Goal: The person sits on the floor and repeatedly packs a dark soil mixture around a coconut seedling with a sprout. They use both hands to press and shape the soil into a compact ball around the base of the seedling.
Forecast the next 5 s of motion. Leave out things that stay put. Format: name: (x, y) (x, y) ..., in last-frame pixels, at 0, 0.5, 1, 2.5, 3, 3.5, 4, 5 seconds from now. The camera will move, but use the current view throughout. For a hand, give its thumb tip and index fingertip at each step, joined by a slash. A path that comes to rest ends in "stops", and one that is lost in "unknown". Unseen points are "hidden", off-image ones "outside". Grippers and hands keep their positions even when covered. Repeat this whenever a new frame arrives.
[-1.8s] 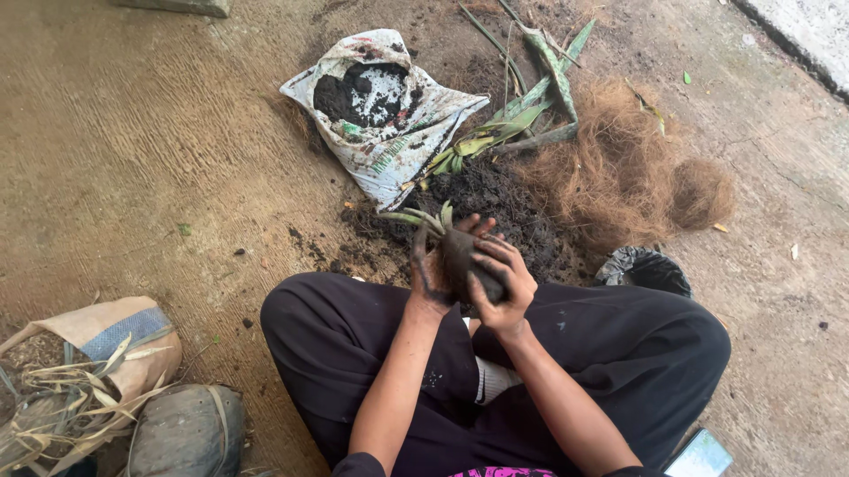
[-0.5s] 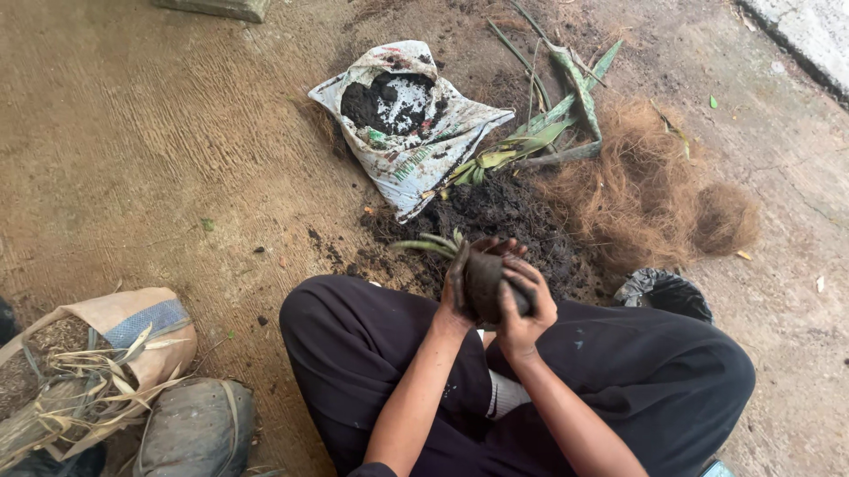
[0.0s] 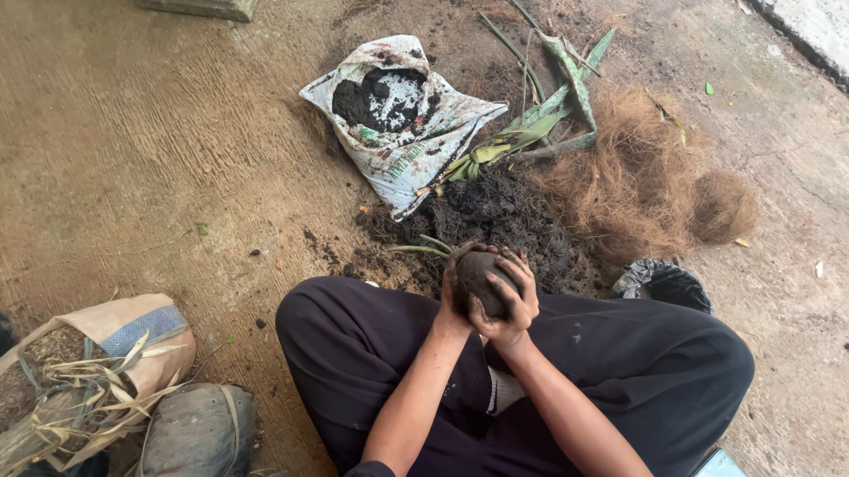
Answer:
dark soil ball with green seedling: (483, 282) (481, 280) (483, 289) (473, 282) (502, 257) (504, 273) (514, 270) (546, 251)
left hand: (461, 247)/(478, 250) (460, 249)/(478, 250) (469, 251)/(481, 255) (447, 240)/(463, 245) (485, 233)/(487, 224) (493, 238)/(509, 232) (520, 268)/(521, 236) (447, 211)/(479, 202)
right hand: (473, 293)/(489, 271) (486, 287)/(501, 245) (488, 279)/(498, 240) (506, 258)/(495, 235) (532, 243)/(507, 238) (529, 239)/(515, 234) (542, 239)/(524, 235) (552, 241)/(570, 219)

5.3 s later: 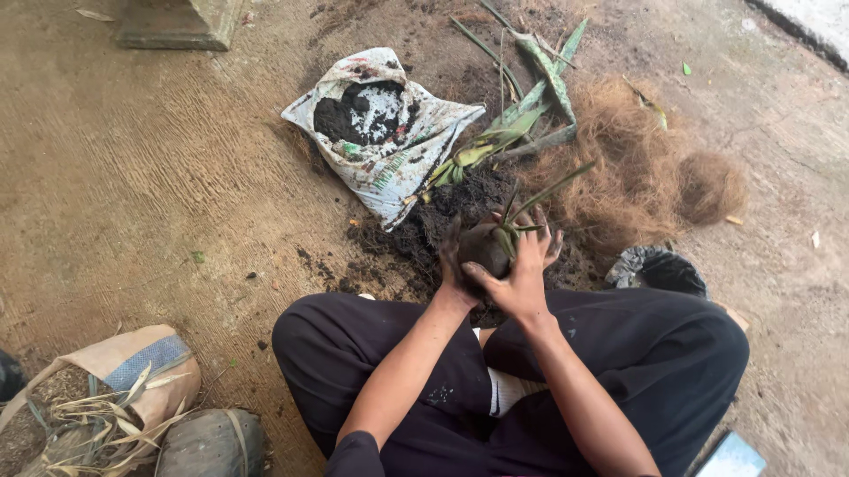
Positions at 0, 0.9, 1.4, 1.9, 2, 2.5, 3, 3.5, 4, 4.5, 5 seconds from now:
dark soil ball with green seedling: (484, 252) (492, 255) (498, 267) (493, 263) (490, 266) (486, 254) (494, 258) (509, 253) (497, 260) (509, 262) (509, 264)
left hand: (448, 213)/(503, 206) (437, 230)/(478, 216) (487, 262)/(492, 242) (446, 274)/(467, 209) (445, 263)/(471, 208) (458, 226)/(489, 220) (457, 229)/(490, 221) (484, 227)/(487, 213) (476, 216)/(487, 221) (497, 234)/(503, 222) (499, 237)/(505, 227)
right hand: (474, 264)/(502, 229) (501, 240)/(506, 219) (526, 236)/(509, 229) (527, 238)/(509, 226) (518, 235)/(502, 226) (483, 248)/(506, 217) (499, 238)/(507, 224) (539, 230)/(512, 220) (551, 237)/(521, 230) (537, 244)/(506, 235) (539, 242)/(507, 232)

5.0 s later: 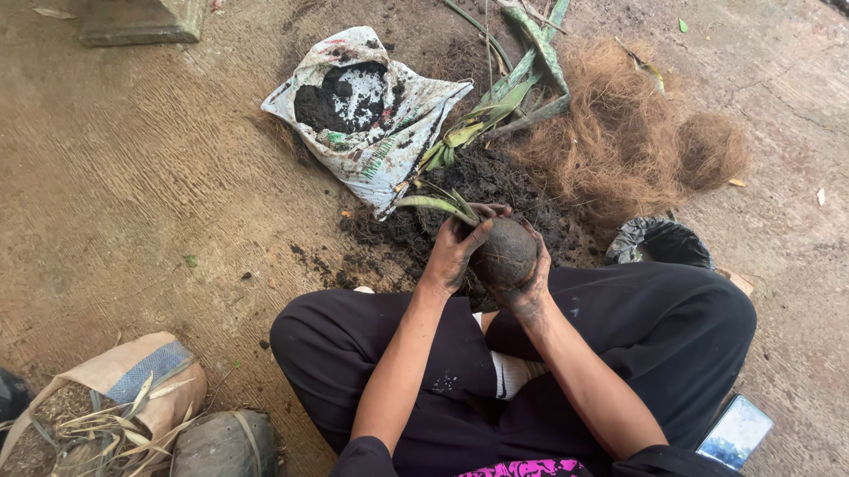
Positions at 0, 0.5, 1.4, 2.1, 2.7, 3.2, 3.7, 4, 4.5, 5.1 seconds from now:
dark soil ball with green seedling: (503, 253) (487, 246) (481, 263) (488, 261) (488, 263) (488, 240) (477, 238) (474, 234) (478, 238) (466, 245)
left hand: (492, 228)/(497, 217) (452, 211)/(473, 212) (454, 223)/(470, 221) (459, 217)/(489, 224) (470, 215)/(466, 200) (461, 224)/(476, 205) (448, 221)/(469, 215) (444, 213)/(465, 206) (460, 217)/(474, 209) (444, 215)/(474, 211)
right hand: (533, 228)/(500, 219) (540, 220)/(514, 194) (497, 256)/(497, 212) (537, 224)/(501, 209) (513, 219)/(482, 228) (541, 208)/(527, 207) (516, 216)/(505, 203) (521, 214)/(505, 206) (519, 214)/(499, 213) (550, 212)/(549, 194)

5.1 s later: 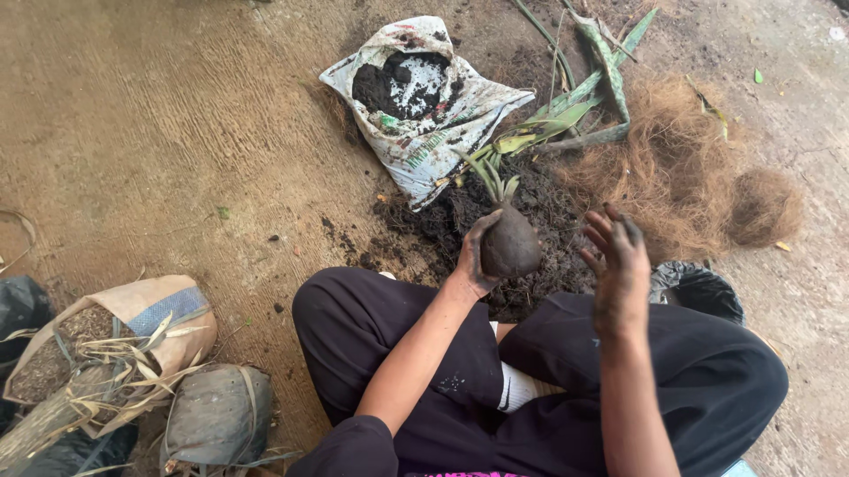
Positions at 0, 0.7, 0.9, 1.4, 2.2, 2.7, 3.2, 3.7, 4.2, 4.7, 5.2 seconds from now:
dark soil ball with green seedling: (509, 245) (516, 234) (507, 230) (530, 253) (510, 233) (523, 246) (527, 243) (512, 250) (507, 253) (519, 246) (515, 252)
left hand: (494, 211)/(521, 213) (496, 208)/(510, 201) (490, 205)/(516, 195) (516, 217)/(535, 208) (486, 208)/(512, 189) (489, 206)/(519, 204) (495, 207)/(513, 198) (464, 203)/(511, 206) (458, 211)/(501, 216) (506, 211)/(522, 210) (508, 220)/(523, 217)
right hand: (613, 227)/(607, 209) (627, 231)/(576, 215) (605, 227)/(581, 212) (600, 225)/(561, 218) (614, 220)/(579, 207) (592, 230)/(555, 217) (616, 229)/(560, 219) (654, 231)/(582, 221) (564, 240)/(527, 233) (633, 243)/(607, 215) (614, 230)/(580, 212)

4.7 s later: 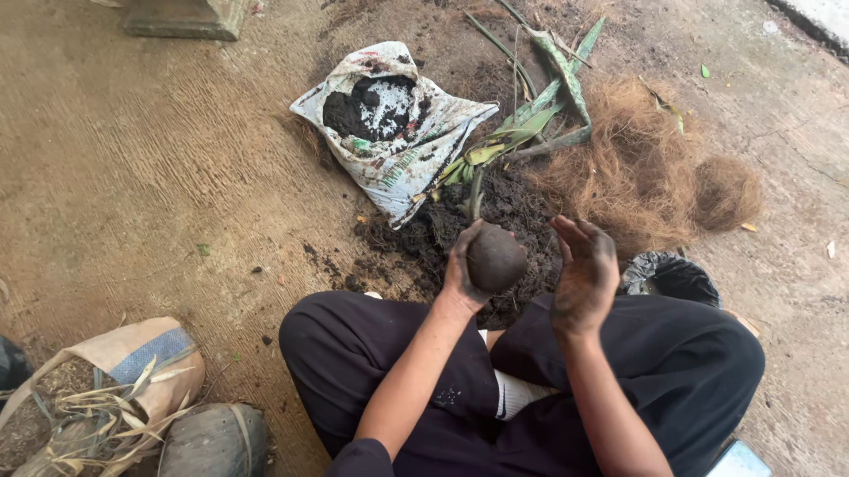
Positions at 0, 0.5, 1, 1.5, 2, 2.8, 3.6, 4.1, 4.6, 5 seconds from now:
dark soil ball with green seedling: (495, 260) (492, 266) (498, 259) (503, 273) (508, 272) (512, 264) (517, 263) (501, 271) (493, 263) (529, 263)
left hand: (477, 227)/(495, 225) (480, 235)/(497, 232) (484, 235)/(496, 229) (478, 231)/(497, 230) (494, 240)/(491, 229) (461, 238)/(482, 230) (450, 235)/(490, 231) (453, 237)/(495, 224) (461, 232)/(492, 223) (451, 230)/(487, 218)
right hand: (594, 245)/(569, 222) (577, 236)/(547, 222) (558, 234)/(538, 228) (546, 236)/(516, 235) (544, 235)/(511, 241) (542, 233)/(528, 227) (532, 241)/(540, 230) (502, 260)/(515, 246) (515, 251)/(527, 223) (558, 244)/(552, 232)

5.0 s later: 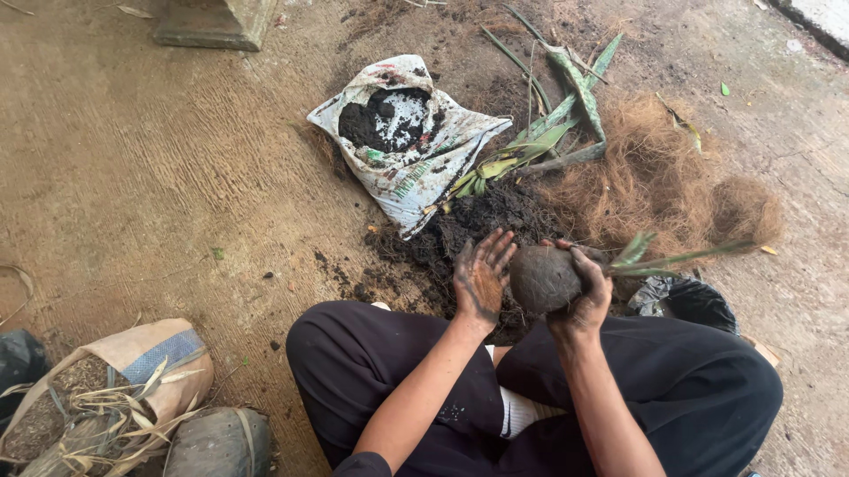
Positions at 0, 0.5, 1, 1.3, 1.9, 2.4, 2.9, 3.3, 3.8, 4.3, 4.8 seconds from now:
dark soil ball with green seedling: (547, 278) (512, 278) (526, 290) (519, 291) (502, 286) (564, 279) (535, 275) (519, 285) (523, 285) (532, 286) (521, 283)
left hand: (469, 242)/(504, 231) (470, 248)/(507, 236) (457, 242)/(505, 231) (460, 247)/(514, 234) (470, 252)/(509, 243) (486, 253)/(516, 248) (505, 255)/(524, 240) (490, 256)/(528, 255) (488, 252)/(518, 256) (492, 258)/(514, 250) (503, 266)/(512, 253)
right hand: (576, 261)/(571, 248) (533, 258)/(541, 242) (548, 278)/(558, 258) (539, 274)/(553, 259) (515, 272)/(531, 245) (588, 260)/(581, 243) (551, 256)/(557, 242) (517, 267)/(537, 242) (543, 259)/(550, 245) (560, 249)/(553, 251) (552, 252)/(544, 243)

